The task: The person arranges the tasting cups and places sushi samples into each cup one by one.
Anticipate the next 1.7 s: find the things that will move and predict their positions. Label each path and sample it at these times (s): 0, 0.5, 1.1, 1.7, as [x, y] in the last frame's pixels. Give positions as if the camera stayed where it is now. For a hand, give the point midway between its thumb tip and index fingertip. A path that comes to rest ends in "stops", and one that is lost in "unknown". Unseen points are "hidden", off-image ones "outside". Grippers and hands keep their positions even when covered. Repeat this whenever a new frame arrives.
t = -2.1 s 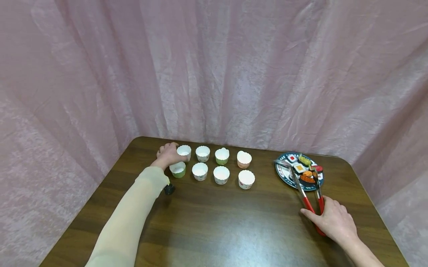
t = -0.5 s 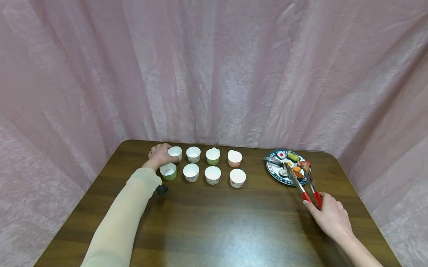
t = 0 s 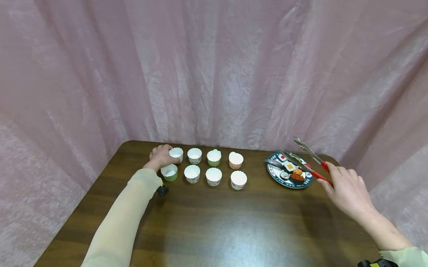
metal tongs with red handles: [316, 167] [308, 160] [300, 157] [298, 158]
right hand: [319, 173] [312, 161] [301, 157] [300, 156]

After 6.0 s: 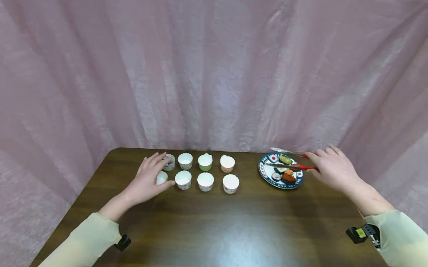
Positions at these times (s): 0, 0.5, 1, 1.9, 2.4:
metal tongs with red handles: [300, 161] [330, 182] [324, 182] [322, 172] [290, 157]
orange roe gunkan sushi: [288, 179] [288, 179] [288, 178] [286, 170] [258, 159]
left hand: [172, 169] [186, 191] [186, 196] [171, 162] [183, 155]
right hand: [304, 163] [332, 184] [322, 184] [322, 174] [294, 157]

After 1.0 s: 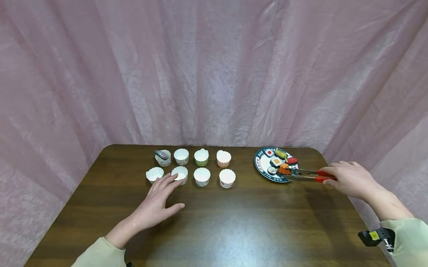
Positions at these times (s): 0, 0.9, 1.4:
metal tongs with red handles: [318, 176] [317, 166] [285, 152]
orange roe gunkan sushi: [284, 172] [281, 164] [253, 154]
left hand: [183, 192] [167, 158] [179, 151]
right hand: [317, 177] [317, 168] [289, 152]

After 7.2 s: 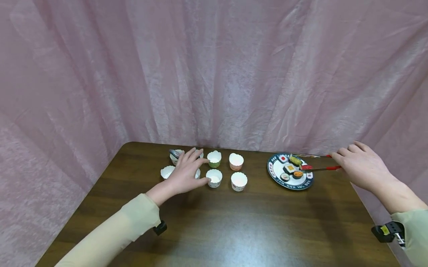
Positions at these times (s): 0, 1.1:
left hand: [207, 170] [212, 156]

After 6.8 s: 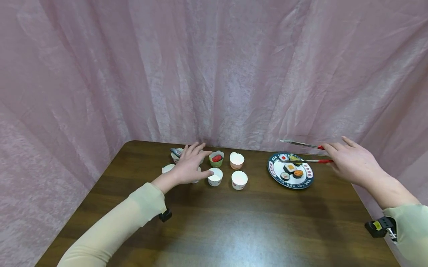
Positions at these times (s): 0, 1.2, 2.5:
metal tongs with red handles: [318, 154] [335, 166] [333, 170]
left hand: [210, 162] [233, 156] [235, 157]
right hand: [323, 155] [340, 168] [336, 171]

